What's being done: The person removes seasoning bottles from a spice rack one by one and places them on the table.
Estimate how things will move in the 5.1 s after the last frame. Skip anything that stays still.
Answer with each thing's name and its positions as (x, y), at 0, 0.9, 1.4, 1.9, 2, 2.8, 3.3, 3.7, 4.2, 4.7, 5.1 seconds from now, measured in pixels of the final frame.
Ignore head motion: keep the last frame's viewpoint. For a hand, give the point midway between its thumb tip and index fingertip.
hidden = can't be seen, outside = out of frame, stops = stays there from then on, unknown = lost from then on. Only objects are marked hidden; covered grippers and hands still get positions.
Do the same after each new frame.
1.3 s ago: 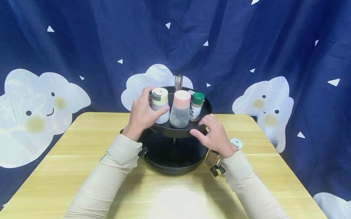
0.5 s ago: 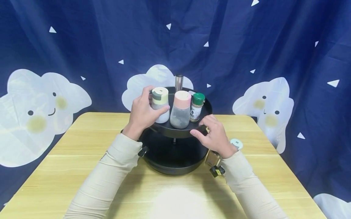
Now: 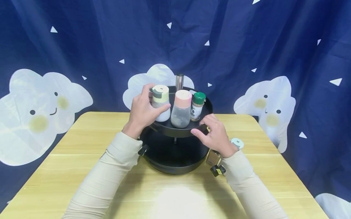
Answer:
salt shaker with pale green lid: (161, 103) (159, 100) (157, 99) (153, 96) (152, 96) (144, 97) (137, 99) (135, 100) (131, 101) (127, 104) (124, 108)
left hand: (161, 96) (158, 93) (156, 91) (153, 88) (151, 87) (142, 89) (136, 92) (132, 93) (127, 93) (124, 97) (121, 100)

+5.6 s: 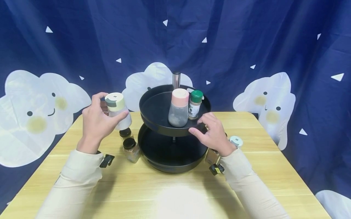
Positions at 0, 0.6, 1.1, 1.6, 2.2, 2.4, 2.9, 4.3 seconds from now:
salt shaker with pale green lid: (118, 111) (115, 116) (113, 120) (111, 124) (109, 128) (108, 129) (109, 133) (114, 145)
left hand: (114, 103) (111, 109) (110, 113) (107, 117) (105, 121) (105, 123) (105, 127) (112, 141)

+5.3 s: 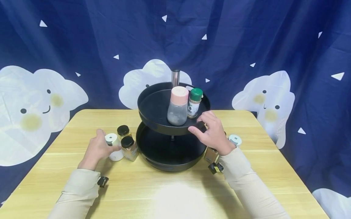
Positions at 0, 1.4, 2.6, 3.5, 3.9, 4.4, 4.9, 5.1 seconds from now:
left hand: (111, 143) (127, 121) (161, 129) (152, 125) stops
right hand: (193, 127) (197, 117) (192, 100) (192, 101) (193, 101) (195, 99) (198, 97) (199, 96)

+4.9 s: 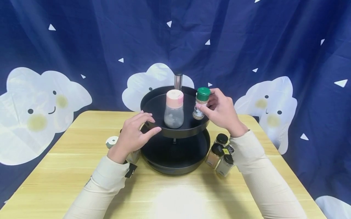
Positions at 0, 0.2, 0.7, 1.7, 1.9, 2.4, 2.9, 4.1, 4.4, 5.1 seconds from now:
small labeled spice jar with dark green cap: (201, 103) (202, 102) (206, 101) (217, 102) (220, 103) (226, 107) (231, 113) (240, 128) (242, 131) (246, 138)
right hand: (201, 100) (202, 100) (207, 98) (218, 99) (221, 100) (227, 104) (232, 109) (243, 124) (245, 127) (248, 135)

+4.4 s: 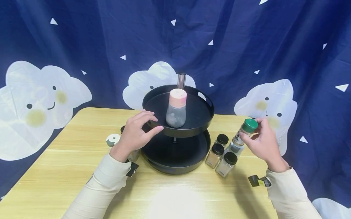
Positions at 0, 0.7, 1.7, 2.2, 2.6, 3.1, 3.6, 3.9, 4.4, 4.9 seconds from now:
small labeled spice jar with dark green cap: (244, 132) (247, 139) (249, 151) (247, 157) (242, 162) (240, 165) (240, 165) (240, 165) (249, 161) (249, 161)
right hand: (247, 128) (250, 136) (250, 148) (247, 155) (242, 160) (238, 164) (239, 163) (242, 159) (244, 135) (211, 123)

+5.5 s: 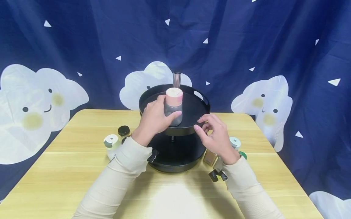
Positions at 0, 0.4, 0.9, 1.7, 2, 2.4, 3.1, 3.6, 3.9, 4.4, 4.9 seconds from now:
clear shaker with pink lid: (174, 107) (174, 107) (174, 107) (174, 105) (174, 105) (174, 104) (170, 100) (167, 98) (163, 97) (158, 97) (151, 96)
left hand: (172, 104) (172, 103) (173, 104) (173, 103) (173, 102) (172, 102) (169, 99) (166, 96) (162, 96) (156, 95) (148, 95)

